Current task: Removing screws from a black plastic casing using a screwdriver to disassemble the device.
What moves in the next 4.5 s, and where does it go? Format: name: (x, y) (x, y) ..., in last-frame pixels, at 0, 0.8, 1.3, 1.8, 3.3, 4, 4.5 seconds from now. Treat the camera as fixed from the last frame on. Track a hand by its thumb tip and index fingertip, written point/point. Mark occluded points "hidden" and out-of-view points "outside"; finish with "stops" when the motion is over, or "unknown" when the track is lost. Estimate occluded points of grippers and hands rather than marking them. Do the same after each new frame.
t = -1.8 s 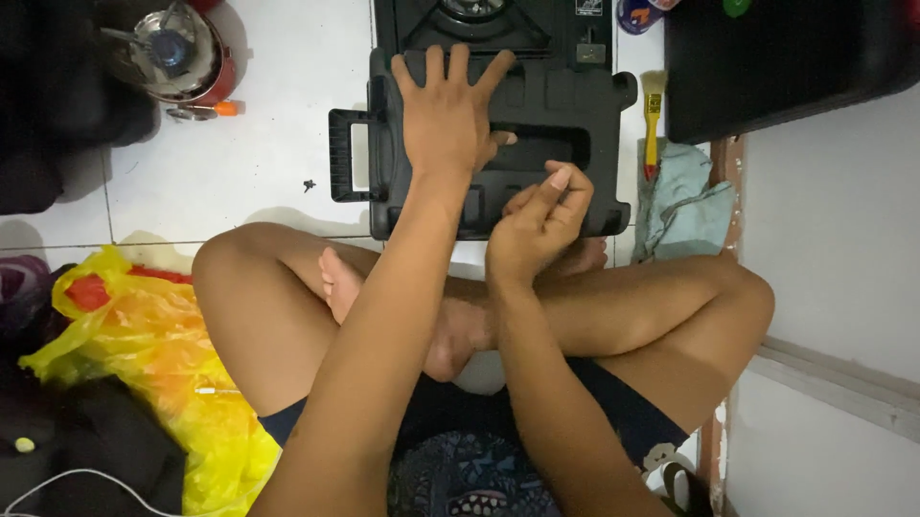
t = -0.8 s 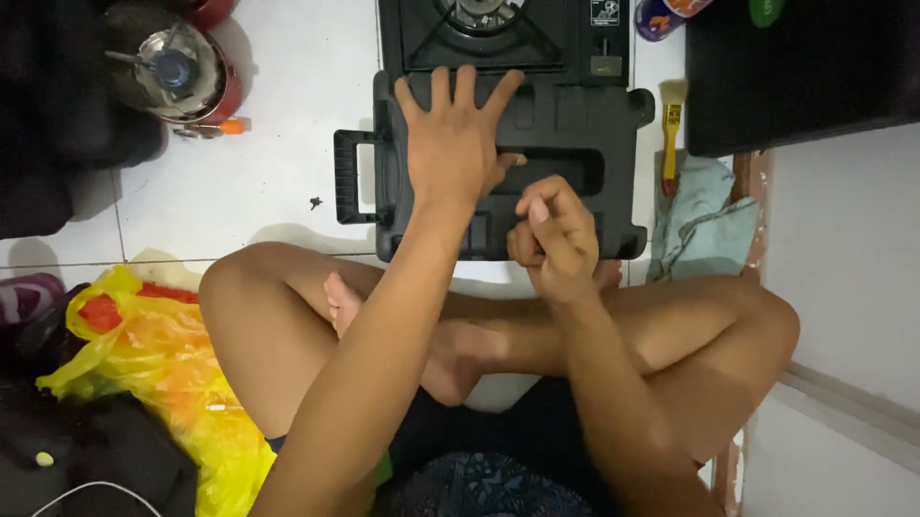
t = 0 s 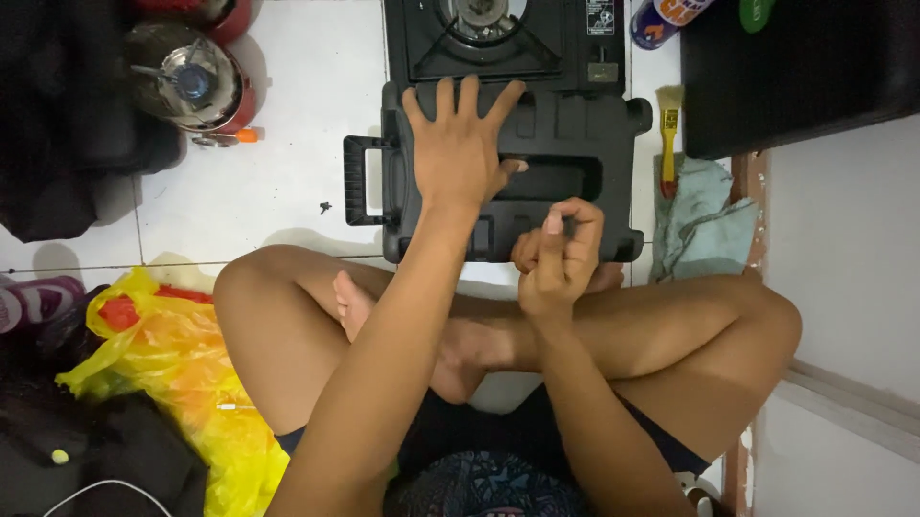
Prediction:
left hand: (516, 162)/(511, 80) (519, 163)/(510, 80) (519, 161)/(511, 77) (519, 161)/(513, 77) (309, 147)/(305, 133) (318, 194)/(308, 195) (319, 198)/(310, 197)
right hand: (553, 223)/(555, 211) (552, 244)/(536, 229) (550, 242)/(554, 244) (540, 228)/(548, 233) (526, 231)/(531, 241) (520, 230)/(526, 243) (517, 230)/(522, 240)

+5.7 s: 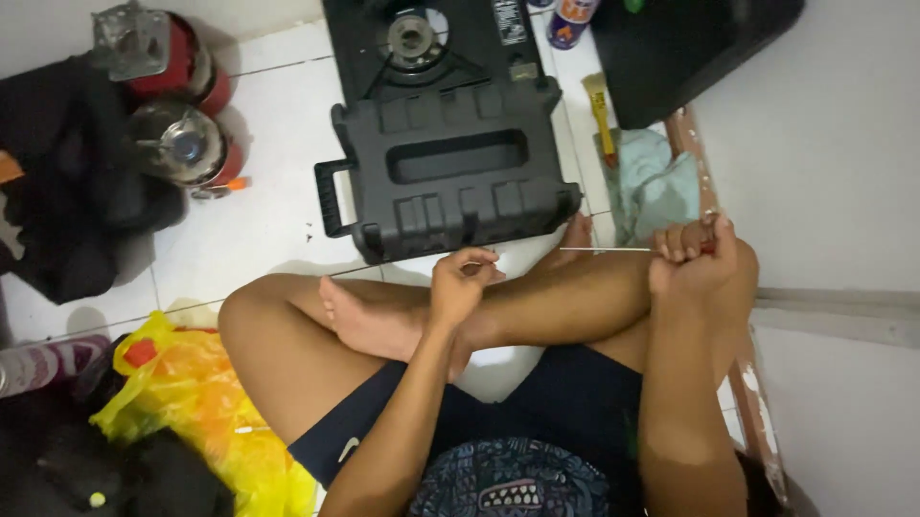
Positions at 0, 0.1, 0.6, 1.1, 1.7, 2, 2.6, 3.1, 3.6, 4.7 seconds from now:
red-handled screwdriver: (640, 250) (646, 253) (627, 244) (611, 248) (614, 246) (615, 245) (620, 248) (622, 249) (620, 252) (584, 266)
left hand: (491, 274)/(497, 261) (503, 269)/(511, 257) (501, 261)/(502, 257) (518, 261)/(512, 258) (510, 262)/(514, 261) (512, 258)/(512, 262) (512, 260)/(514, 263) (508, 259)/(504, 264) (497, 268)/(504, 268) (489, 260)/(495, 253)
right hand: (727, 218)/(714, 225) (727, 218)/(718, 230) (700, 215)/(694, 214) (681, 219)/(672, 212) (671, 208)/(669, 212) (670, 206)/(670, 212) (675, 205)/(674, 215) (677, 210)/(675, 216) (672, 215)/(676, 215) (686, 261)/(669, 243)

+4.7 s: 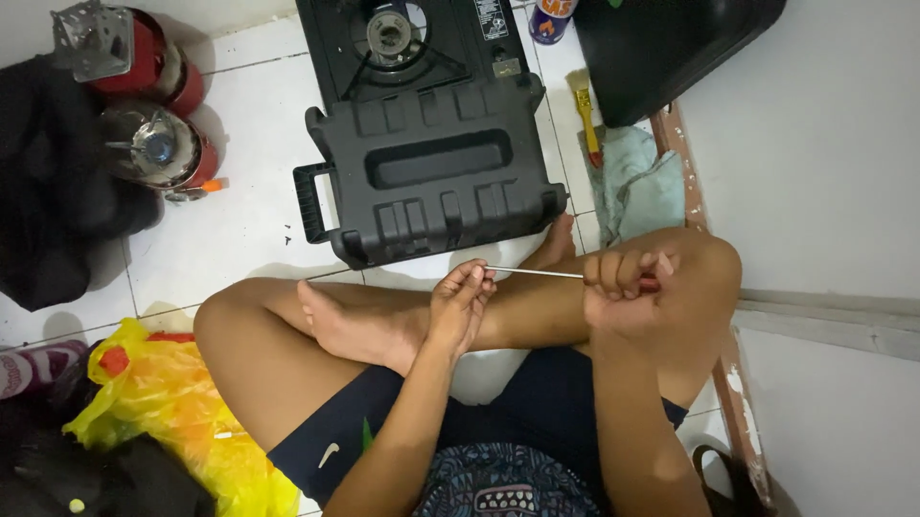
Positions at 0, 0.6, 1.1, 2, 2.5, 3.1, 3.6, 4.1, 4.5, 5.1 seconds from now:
red-handled screwdriver: (572, 276) (573, 275) (571, 277) (586, 261) (566, 234) (550, 224) (548, 227) (539, 226) hidden hidden
small black screw: (484, 267) (490, 266) (491, 266) (503, 260) hidden hidden hidden hidden hidden hidden
left hand: (478, 268)/(485, 262) (480, 269)/(486, 261) (482, 271)/(486, 259) (489, 270)/(487, 245) (543, 171)/(546, 147) (544, 167)/(536, 161) stops
right hand: (675, 271)/(656, 254) (653, 262)/(642, 269) (653, 262)/(640, 270) (696, 242)/(664, 270) (638, 201)/(623, 241) (593, 206)/(585, 239) (587, 207)/(581, 236) (540, 208)/(544, 216) (557, 233)/(558, 226) (542, 238)/(543, 211)

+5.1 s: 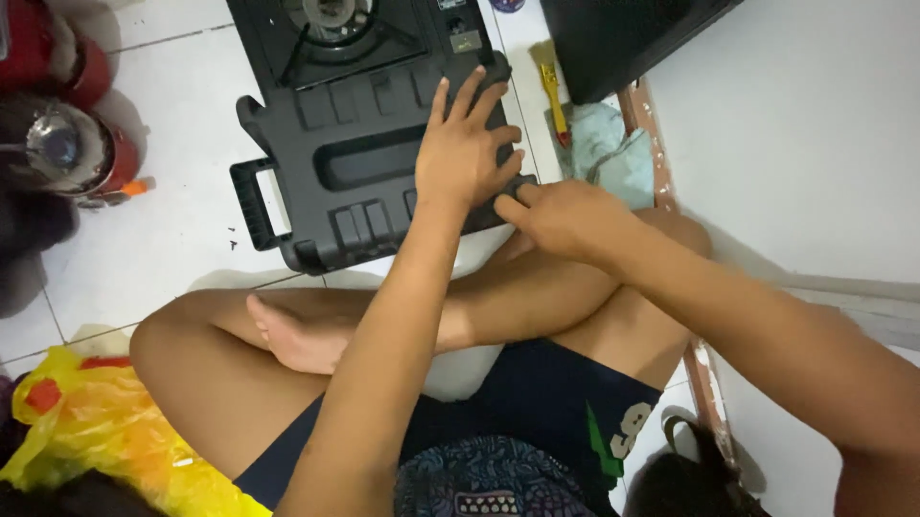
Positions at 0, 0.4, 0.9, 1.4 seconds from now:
left hand: (516, 151)/(510, 138) (516, 154)/(511, 139) (513, 153)/(507, 141) (492, 148)/(487, 134)
right hand: (520, 227)/(520, 198) (524, 215)/(528, 204) (536, 214)/(542, 203) (513, 213)/(515, 195)

